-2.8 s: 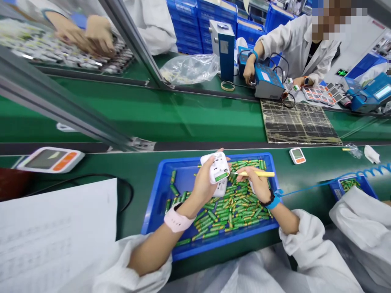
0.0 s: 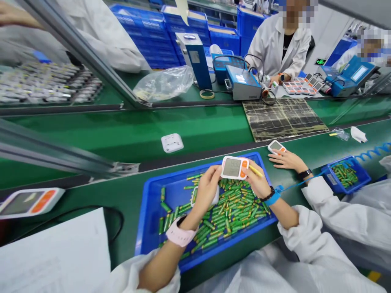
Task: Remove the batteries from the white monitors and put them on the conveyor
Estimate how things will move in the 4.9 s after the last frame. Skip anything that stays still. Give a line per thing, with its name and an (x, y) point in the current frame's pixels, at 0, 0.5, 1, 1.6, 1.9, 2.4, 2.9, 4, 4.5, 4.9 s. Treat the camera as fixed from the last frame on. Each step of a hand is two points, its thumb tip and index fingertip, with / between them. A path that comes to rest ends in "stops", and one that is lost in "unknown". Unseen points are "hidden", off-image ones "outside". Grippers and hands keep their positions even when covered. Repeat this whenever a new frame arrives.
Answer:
white monitor with orange buttons: (235, 168) (234, 168) (234, 167) (214, 176) (210, 174) (199, 173) (206, 178) (211, 136) (160, 148) (160, 148)
white monitor with orange buttons: (277, 149) (277, 149) (277, 149) (277, 149) (277, 149) (277, 149) (277, 149) (270, 157) (223, 178) (203, 171)
yellow-handled pry tool: (255, 170) (256, 170) (256, 170) (242, 186) (243, 190) (242, 198) (249, 176) (273, 162) (254, 169) (240, 164)
left hand: (223, 167)/(226, 170) (224, 167)/(226, 171) (224, 166)/(226, 170) (218, 164)/(222, 163) (205, 160)/(216, 158) (207, 165)/(207, 161) (206, 167)/(214, 163) (214, 123)/(213, 124) (231, 167)/(234, 167) (214, 168)/(214, 165)
right hand: (242, 168)/(241, 160) (242, 168)/(240, 161) (242, 167)/(240, 160) (230, 190)/(222, 168) (238, 191)/(219, 189) (227, 190)/(217, 192) (237, 169)/(230, 179) (265, 161)/(270, 156) (240, 177)/(244, 154) (227, 162)/(225, 152)

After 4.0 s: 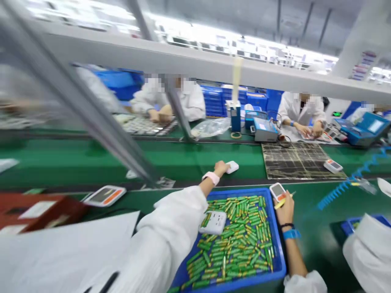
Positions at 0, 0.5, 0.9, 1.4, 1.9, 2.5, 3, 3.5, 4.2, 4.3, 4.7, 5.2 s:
white monitor with orange buttons: (232, 167) (200, 169) (200, 169) (200, 169) (200, 169) (200, 169) (200, 169) (200, 169) (153, 171) (153, 167) (152, 163) (152, 163)
white monitor with orange buttons: (213, 222) (213, 222) (213, 222) (213, 222) (213, 222) (213, 222) (213, 222) (205, 225) (210, 218) (211, 213) (237, 209) (230, 196)
white monitor with orange buttons: (279, 193) (240, 197) (227, 190) (230, 190) (210, 196) (202, 192) (209, 196) (210, 178) (187, 176) stops
yellow-handled pry tool: (283, 201) (261, 201) (249, 195) (251, 198) (240, 209) (246, 209) (246, 200) (227, 221) (227, 220) (230, 215) (256, 201) (255, 204)
left hand: (236, 157)/(235, 158) (240, 195)/(244, 197) (228, 193)/(228, 191) (225, 189)/(229, 193) (216, 186)/(220, 183) (215, 187)/(211, 183) (216, 189)/(221, 184) (228, 173)/(225, 173) (185, 160)/(178, 159) (191, 159)/(186, 158) (239, 217)/(242, 203) (229, 195)/(226, 198)
right hand: (275, 198)/(280, 194) (247, 208)/(254, 186) (239, 190)/(239, 181) (240, 192)/(241, 183) (233, 205)/(224, 203) (232, 200)/(228, 203) (238, 191)/(232, 202) (220, 222)/(219, 209) (217, 226)/(218, 211) (219, 220)/(221, 208) (238, 199)/(246, 194) (239, 200)/(245, 191)

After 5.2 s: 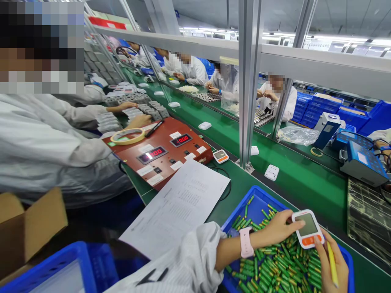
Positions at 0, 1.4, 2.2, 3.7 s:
white monitor with orange buttons: (307, 228) (318, 225) (294, 214) (294, 196)
yellow-handled pry tool: (332, 263) (332, 254) (316, 262) (314, 256)
left hand: (308, 226)/(299, 224) (307, 215)/(303, 219) (301, 208)/(297, 205) (301, 190)/(298, 192)
right hand: (315, 240)/(318, 230) (320, 233)/(319, 220) (307, 253)/(304, 225) (301, 240)/(294, 235)

